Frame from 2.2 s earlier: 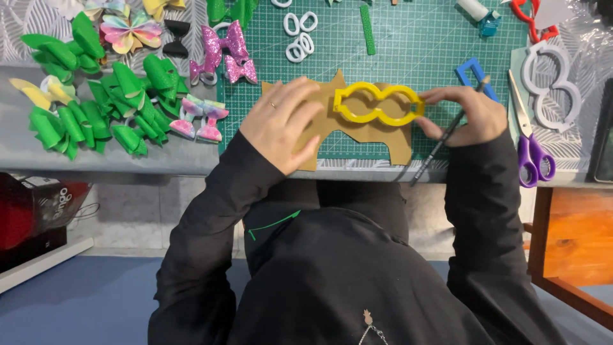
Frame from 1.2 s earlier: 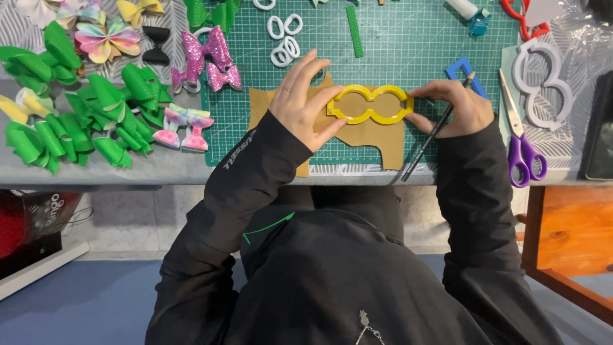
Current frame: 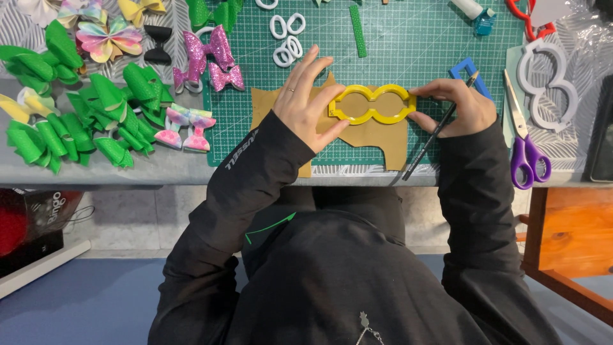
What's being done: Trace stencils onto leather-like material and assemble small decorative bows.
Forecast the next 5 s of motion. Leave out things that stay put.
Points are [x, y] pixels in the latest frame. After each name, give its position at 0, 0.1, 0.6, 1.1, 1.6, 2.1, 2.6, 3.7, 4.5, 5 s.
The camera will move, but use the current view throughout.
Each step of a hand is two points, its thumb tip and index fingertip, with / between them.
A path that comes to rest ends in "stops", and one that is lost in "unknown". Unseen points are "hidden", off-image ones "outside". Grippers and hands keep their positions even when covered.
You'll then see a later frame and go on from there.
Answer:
left hand: [343, 120]/[338, 91] [344, 121]/[339, 91] [346, 121]/[342, 90] [346, 121]/[342, 88] [347, 119]/[342, 83] [349, 125]/[340, 91] [347, 123]/[339, 92] [345, 129]/[341, 74] [343, 129]/[334, 90] [346, 119]/[343, 86]

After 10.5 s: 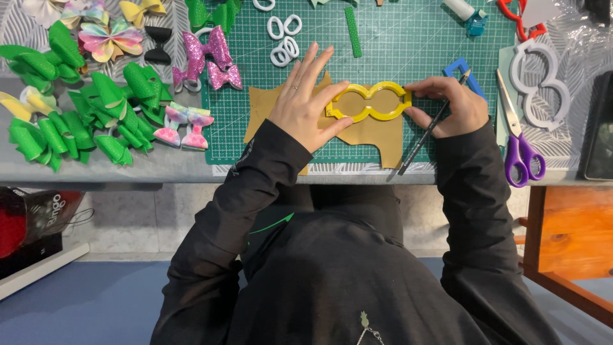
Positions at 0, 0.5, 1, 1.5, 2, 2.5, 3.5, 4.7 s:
black pencil: [435, 122] [436, 124] [438, 122] [460, 113] [419, 102] [411, 107] [424, 83] [436, 36]
left hand: [351, 122]/[345, 87] [351, 123]/[347, 86] [353, 123]/[354, 85] [356, 122]/[358, 85] stops
right hand: [405, 111]/[421, 85] [406, 113]/[422, 88] [407, 112]/[424, 87] [428, 97]/[425, 98] [362, 97]/[384, 93] [357, 99]/[378, 95] [369, 93]/[387, 89] [391, 78]/[407, 67]

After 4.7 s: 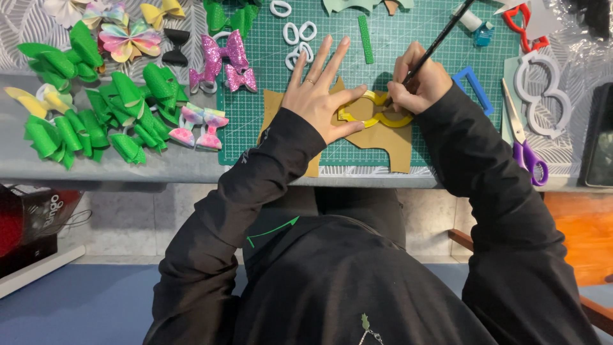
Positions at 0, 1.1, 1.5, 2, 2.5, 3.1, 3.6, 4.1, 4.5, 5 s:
yellow bow stencil: [377, 108] [364, 108] [376, 113] [377, 112] [377, 113] [377, 113] [383, 112] stops
black pencil: [433, 48] [422, 105] [432, 132] [445, 118] [448, 129] [425, 130] [475, 109] [453, 102] [454, 101] [470, 126]
left hand: [361, 129]/[362, 94] [361, 132]/[363, 95] [362, 130]/[362, 98] [361, 132]/[362, 98] [360, 132]/[362, 98] [385, 131]/[390, 93] stops
right hand: [390, 86]/[405, 76] [364, 104]/[385, 100] [381, 108]/[399, 113] [390, 104]/[409, 107] [421, 95]/[421, 85] [392, 127]/[400, 95] [451, 92]/[438, 89] [399, 102]/[418, 99] [401, 99]/[420, 98] [419, 106]/[436, 110]

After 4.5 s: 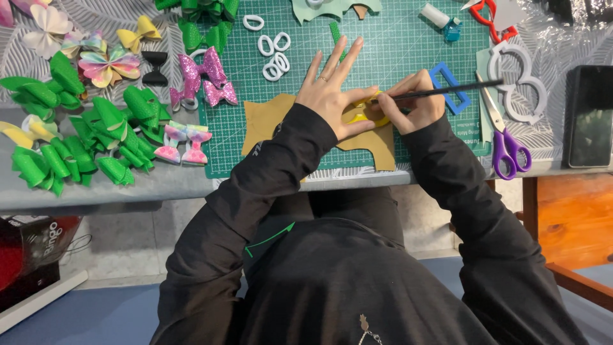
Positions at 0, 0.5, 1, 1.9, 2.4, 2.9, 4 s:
yellow bow stencil: [365, 109] [366, 109] [363, 106] [367, 108] [367, 108] [366, 108] [419, 76]
black pencil: [434, 92] [451, 115] [435, 98] [445, 57] [450, 54] [456, 71] [454, 131]
left hand: [372, 127]/[375, 92] [373, 126]/[375, 92] [371, 125]/[376, 91] [373, 126]/[375, 92] [373, 127]/[375, 93] [373, 128]/[375, 93] [258, 187]/[249, 161]
right hand: [382, 95]/[401, 92] [400, 100]/[417, 103] [383, 103]/[402, 101] [395, 96]/[412, 86] [399, 91]/[416, 81] [404, 94]/[416, 83] [454, 102]/[470, 84]

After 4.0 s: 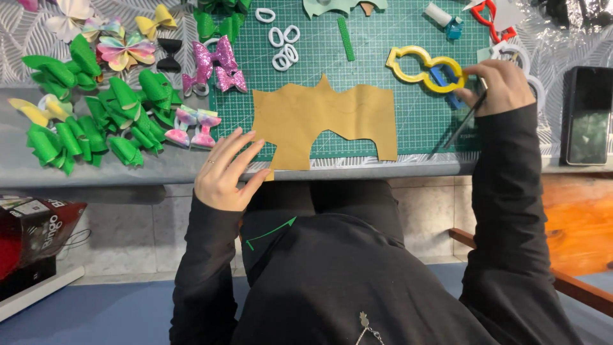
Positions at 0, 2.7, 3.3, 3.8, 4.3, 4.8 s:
yellow bow stencil: [426, 70] [425, 51] stops
black pencil: [460, 125] hidden [349, 127] stops
red bow-tail stencil: [491, 23] [546, 22] [294, 115] stops
left hand: [267, 171]/[259, 143] [292, 166]/[288, 145] [294, 131]/[278, 94] [297, 132]/[284, 94] [296, 132]/[282, 92] [291, 123]/[282, 93]
right hand: [461, 96]/[476, 78] [508, 91]/[550, 64] [317, 129]/[336, 103] [317, 126]/[334, 95] stops

